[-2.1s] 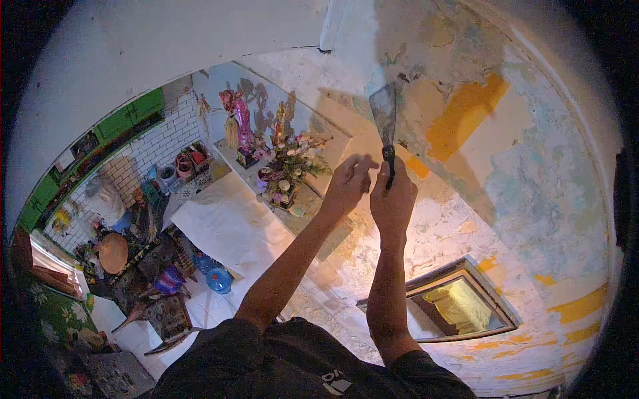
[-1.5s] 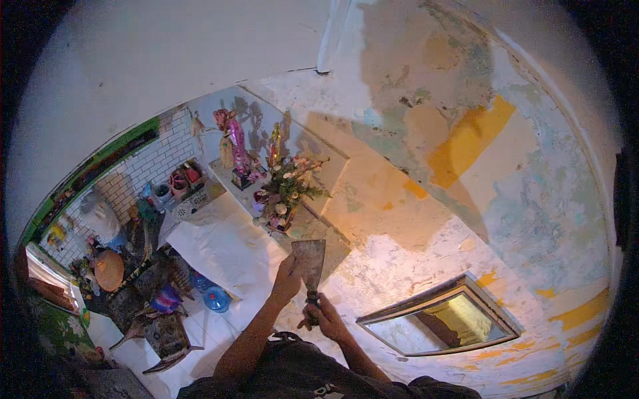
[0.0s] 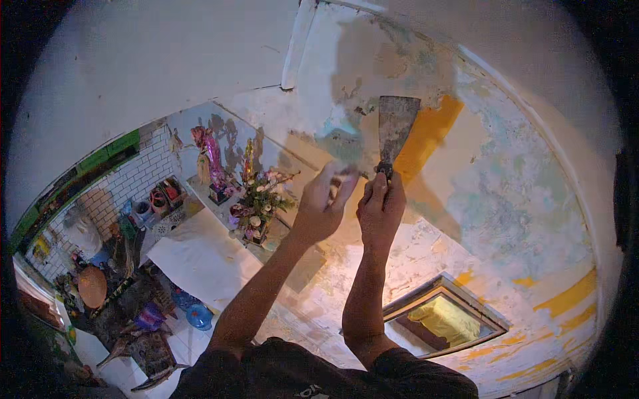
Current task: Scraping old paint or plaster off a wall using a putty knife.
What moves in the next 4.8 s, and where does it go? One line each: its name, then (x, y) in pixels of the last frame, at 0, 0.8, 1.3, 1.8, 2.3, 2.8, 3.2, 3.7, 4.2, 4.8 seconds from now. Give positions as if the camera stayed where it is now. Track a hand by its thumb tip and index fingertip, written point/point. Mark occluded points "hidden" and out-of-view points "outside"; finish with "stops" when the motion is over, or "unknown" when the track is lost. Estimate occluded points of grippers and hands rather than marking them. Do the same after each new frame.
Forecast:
metal putty knife with black handle: (391, 143) (363, 136) (351, 122) (358, 138) (354, 121) (349, 114) (352, 120) (359, 143) (344, 122) (368, 145)
left hand: (352, 179)/(348, 171) (360, 121)/(367, 125) (345, 108)/(354, 116) (349, 121)/(357, 134) (345, 104)/(359, 118) (344, 96)/(352, 112) (345, 100)/(352, 112) (351, 123)/(360, 134) (344, 108)/(354, 120) (355, 129)/(362, 140)
right hand: (384, 177)/(378, 179) (358, 160)/(352, 160) (349, 151)/(348, 143) (355, 162)/(349, 164) (356, 145)/(349, 147) (348, 139)/(344, 139) (348, 149)/(344, 146) (356, 164)/(355, 163) (346, 149)/(348, 141) (381, 178)/(381, 168)

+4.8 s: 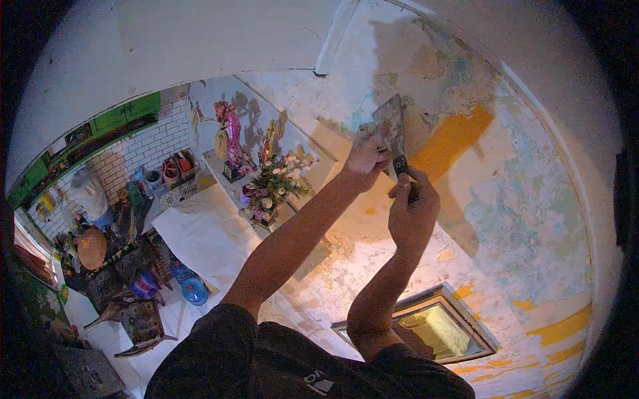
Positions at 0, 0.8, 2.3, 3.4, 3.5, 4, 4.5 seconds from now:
metal putty knife with black handle: (395, 142) (383, 127) (363, 136) (360, 185) (360, 179) (351, 154) (351, 146)
left hand: (384, 123)/(389, 136) (366, 117)/(367, 136) (364, 123)/(358, 141) (357, 178)/(360, 181) (357, 174)/(355, 170) (359, 165)/(343, 147) (352, 160)/(343, 155)
right hand: (405, 176)/(406, 166) (393, 147)/(398, 149) (359, 164)/(366, 166) (347, 222)/(343, 224) (347, 217)/(350, 217) (346, 192)/(345, 194) (330, 192)/(343, 188)

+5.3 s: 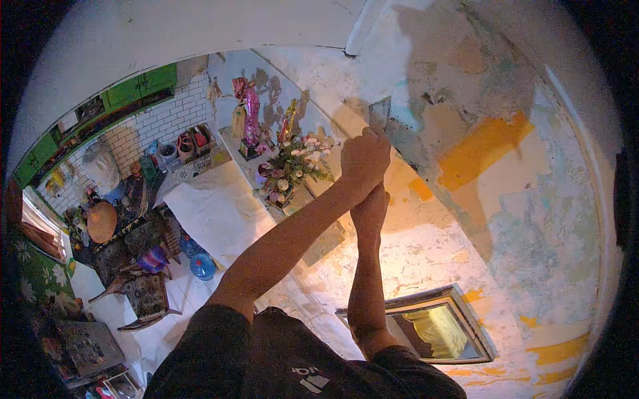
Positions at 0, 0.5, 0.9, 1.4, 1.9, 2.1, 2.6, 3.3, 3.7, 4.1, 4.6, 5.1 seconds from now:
left hand: (381, 148)/(369, 142) (388, 154)/(374, 148) (387, 147)/(374, 144) (392, 140)/(377, 138) (385, 138)/(373, 130) (390, 137)/(381, 122) (386, 136)/(380, 134) (385, 133)/(381, 134) (389, 141)/(380, 142) (391, 144)/(382, 146) (403, 151)/(385, 156) (396, 148)/(386, 150)
right hand: (351, 186)/(370, 175) (360, 186)/(372, 181) (361, 180)/(370, 180) (363, 175)/(372, 174) (364, 169)/(370, 174) (362, 165)/(369, 167) (373, 169)/(376, 172) (375, 169)/(378, 173) (381, 171)/(383, 178) (393, 180)/(395, 191) (397, 190)/(399, 194) (398, 180)/(401, 188)

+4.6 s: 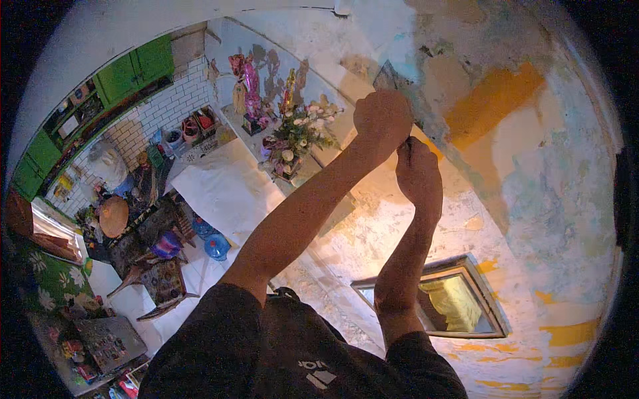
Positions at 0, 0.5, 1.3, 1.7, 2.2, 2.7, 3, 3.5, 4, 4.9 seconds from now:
metal putty knife with black handle: (392, 95) (393, 94) (389, 97) (386, 93) (394, 87) (394, 88) (400, 96) (397, 91) (393, 90) (408, 85)
left hand: (406, 110)/(388, 116) (399, 107)/(389, 110) (404, 105)/(383, 116) (400, 100)/(377, 111) (404, 96)/(389, 100) (402, 106)/(393, 107) (411, 108)/(399, 109) (406, 97)/(398, 98) (403, 91)/(390, 95) (421, 91)/(409, 95)
right hand: (402, 150)/(405, 156) (403, 140)/(407, 149) (403, 144)/(405, 156) (396, 131)/(396, 140) (405, 124)/(406, 130) (408, 132)/(408, 132) (406, 124)/(405, 124) (418, 131)/(417, 128) (409, 120)/(412, 121) (424, 128)/(421, 125)

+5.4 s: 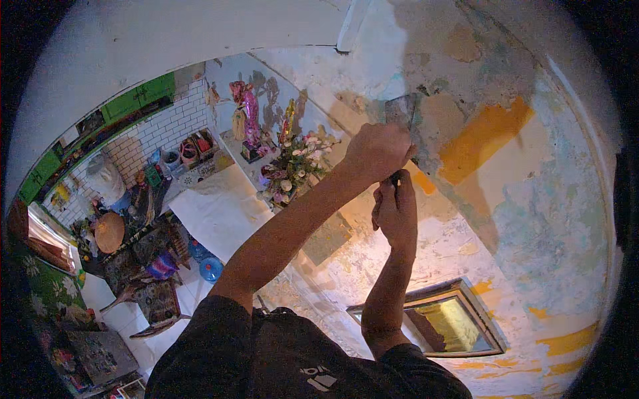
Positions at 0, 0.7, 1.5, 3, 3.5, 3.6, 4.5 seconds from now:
metal putty knife with black handle: (399, 130) (389, 124) (386, 119) (397, 138) (337, 250) (337, 262) (354, 283)
left hand: (409, 150)/(394, 146) (396, 137)/(393, 136) (404, 128)/(389, 130) (413, 144)/(393, 141) (340, 223)/(340, 220) (343, 240)/(343, 238) (362, 265)/(361, 262)
right hand: (388, 182)/(388, 182) (368, 165)/(377, 161) (375, 167)/(379, 168) (386, 188)/(384, 188) (329, 282)/(326, 282) (328, 289)/(325, 292) (344, 305)/(341, 310)

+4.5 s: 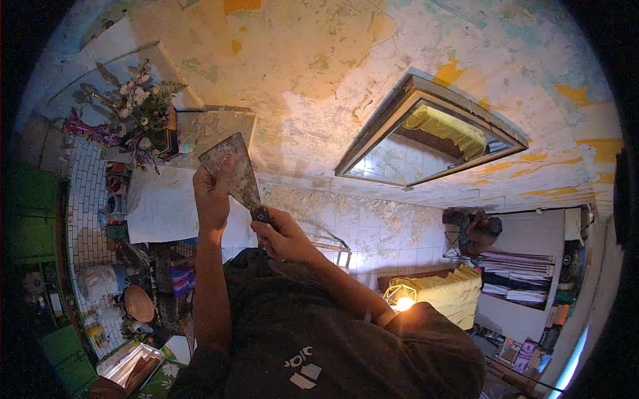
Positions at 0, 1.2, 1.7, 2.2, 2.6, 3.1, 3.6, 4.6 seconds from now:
metal putty knife with black handle: (243, 187) (243, 192) (251, 196) (249, 198) (257, 199) (262, 202) (272, 189) (208, 167)
left hand: (230, 161)/(233, 155) (230, 166)/(235, 165) (238, 170)/(241, 168) (234, 171)/(238, 168) (245, 171)/(247, 165) (249, 173)/(253, 170) (260, 159)/(264, 159) (181, 157)/(206, 144)
right hand: (254, 221)/(258, 227) (254, 229)/(257, 233) (263, 234)/(266, 239) (260, 238)/(265, 242) (269, 238)/(273, 243) (271, 243)/(274, 248) (277, 233)/(279, 237) (282, 241)/(272, 225)

